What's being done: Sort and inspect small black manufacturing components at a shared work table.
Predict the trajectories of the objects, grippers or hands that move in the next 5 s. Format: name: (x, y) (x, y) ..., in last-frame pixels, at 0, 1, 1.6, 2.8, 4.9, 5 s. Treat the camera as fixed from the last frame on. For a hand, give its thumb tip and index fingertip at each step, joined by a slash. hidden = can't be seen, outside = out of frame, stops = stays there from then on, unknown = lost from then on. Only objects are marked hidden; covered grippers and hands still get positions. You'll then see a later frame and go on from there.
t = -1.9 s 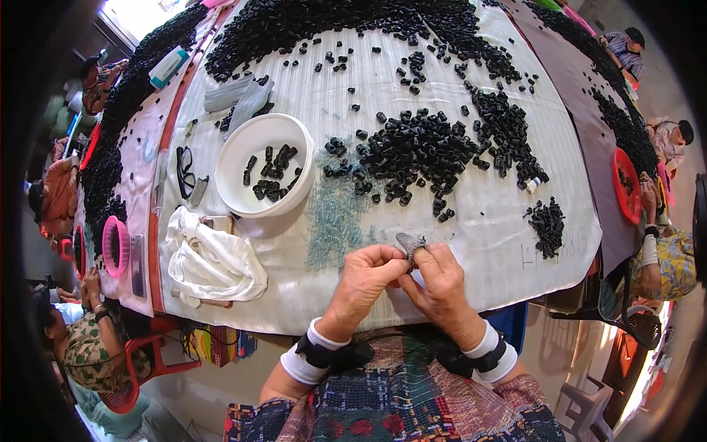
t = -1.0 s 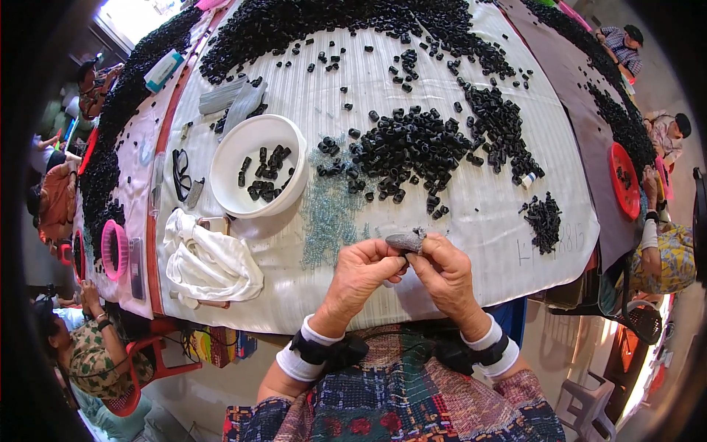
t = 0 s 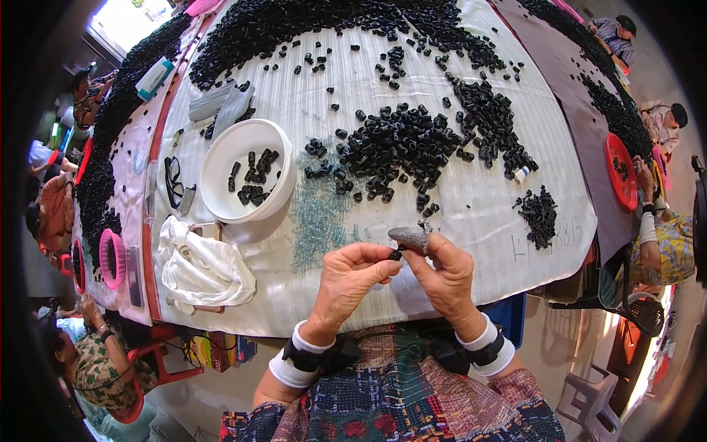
left hand: (393, 264)/(391, 254) (393, 268)/(393, 264) (387, 259)/(390, 259) (390, 255)/(393, 256) (233, 191)/(240, 188) (236, 184)/(244, 179)
right hand: (407, 254)/(408, 237) (410, 266)/(408, 255) (401, 270)/(404, 246) (396, 268)/(406, 248) (350, 216)/(338, 197) (364, 218)/(353, 197)

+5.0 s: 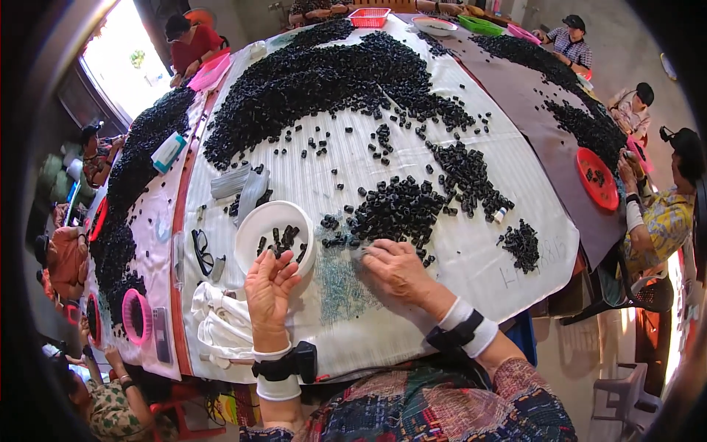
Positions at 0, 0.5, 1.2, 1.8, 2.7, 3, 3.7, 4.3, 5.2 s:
left hand: (266, 254)/(271, 249) (269, 258)/(272, 249) (319, 300)/(321, 291) (331, 309)/(333, 300) (351, 298)/(355, 292) (353, 301)/(357, 295) (349, 303)/(355, 297) (364, 302)/(369, 296) (362, 300)/(368, 296)
right hand: (374, 275)/(363, 258) (403, 272)/(398, 252) (412, 283)/(408, 267) (437, 273)/(440, 257) (383, 286)/(376, 268) (415, 280)/(411, 268) (427, 271)/(424, 258) (407, 285)/(399, 270) (415, 267)/(413, 252)

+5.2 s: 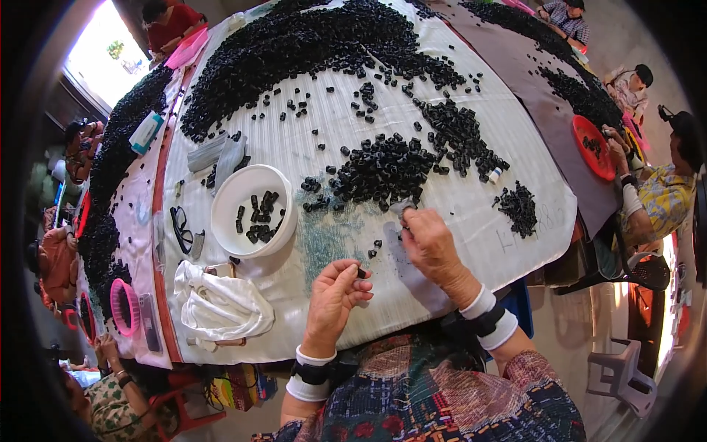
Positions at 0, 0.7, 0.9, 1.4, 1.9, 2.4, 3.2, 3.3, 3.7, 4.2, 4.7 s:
small black plastic cap: (361, 273) (380, 264) (385, 265) (384, 270) (380, 272) (379, 272) (380, 271) (377, 271) (372, 269) (375, 270) (390, 274)
left hand: (350, 268)/(357, 264) (381, 270)/(377, 262) (384, 272)/(382, 265) (384, 279)/(380, 269) (379, 278)/(377, 267) (378, 278)/(376, 268) (379, 279)/(376, 269) (376, 278)/(374, 269) (370, 278)/(368, 268) (373, 277)/(372, 268) (389, 282)/(387, 273)
right hand: (406, 231)/(404, 214) (391, 264)/(387, 246) (397, 268)/(389, 252) (396, 270)/(392, 258) (392, 270)/(387, 253) (392, 274)/(388, 261) (398, 260)/(393, 245) (404, 253)/(399, 238) (391, 250)/(382, 235) (397, 259)/(387, 247) (400, 269)/(394, 250)

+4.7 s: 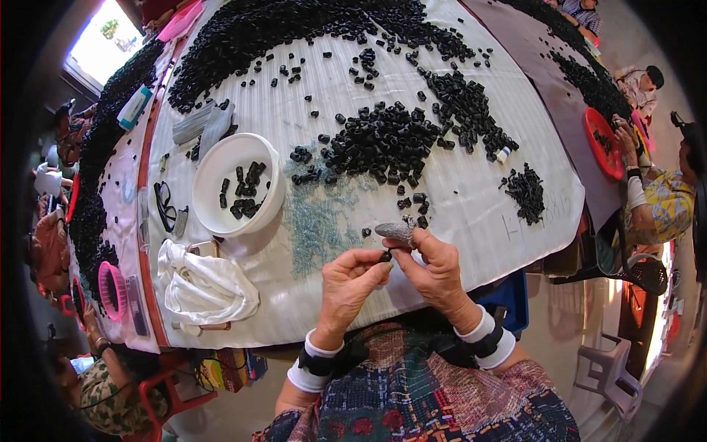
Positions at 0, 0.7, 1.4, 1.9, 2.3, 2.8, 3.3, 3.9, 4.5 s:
small black plastic cap: (386, 256) (385, 255) (381, 247) (385, 247) (378, 249) (383, 250) (385, 250) (385, 253) (393, 268)
left hand: (385, 266)/(382, 254) (386, 262)/(383, 252) (380, 252)/(383, 248) (382, 246)/(384, 246) (375, 246)/(376, 247) (379, 254)/(380, 253) (375, 250)/(379, 249) (377, 254)/(378, 252) (386, 270)/(387, 269)
right hand: (398, 251)/(391, 231) (396, 251)/(391, 225) (392, 245)/(390, 231) (401, 246)/(395, 232) (377, 266)/(383, 238) (380, 266)/(385, 242) (385, 259)/(392, 239) (381, 263)/(387, 246) (391, 280)/(400, 266)

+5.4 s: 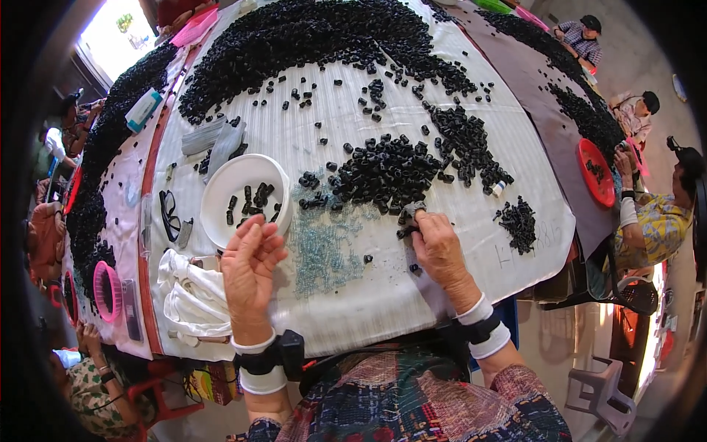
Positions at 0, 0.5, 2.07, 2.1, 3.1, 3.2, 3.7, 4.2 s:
small black plastic cap: hidden (386, 269) (344, 272) (344, 272) (380, 279) stops
left hand: (249, 228)/(255, 217) (375, 270)/(378, 265) (339, 279)/(341, 271) (339, 279)/(341, 271) (379, 285)/(377, 273) stops
right hand: (418, 234)/(416, 214) (393, 275)/(389, 249) (399, 259)/(391, 245) (398, 260)/(389, 246) (394, 281)/(392, 268) (396, 281)/(394, 269) (399, 275)/(396, 262) (396, 278)/(394, 261)

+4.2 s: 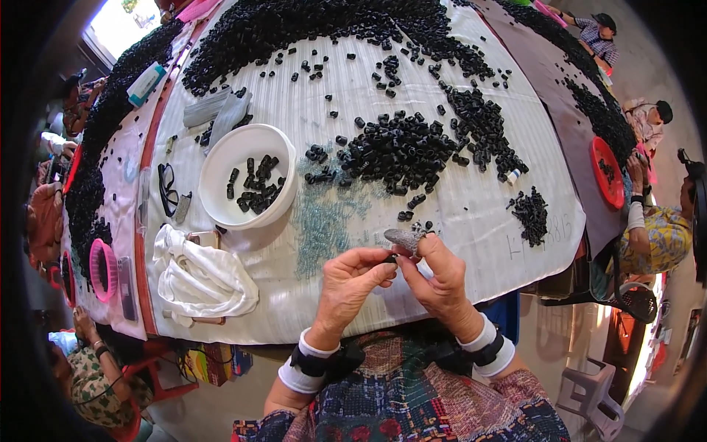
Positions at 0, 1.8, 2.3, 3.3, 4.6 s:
small black plastic cap: hidden (384, 256) (392, 255) (400, 260) (400, 266)
left hand: (388, 266)/(388, 254) (382, 263)/(383, 254) (387, 264)/(387, 253) (398, 269)/(397, 260) (395, 264)/(399, 264)
right hand: (404, 262)/(404, 244) (420, 229)/(422, 215) (418, 246)/(420, 226) (412, 265)/(415, 252) (396, 281)/(406, 258)

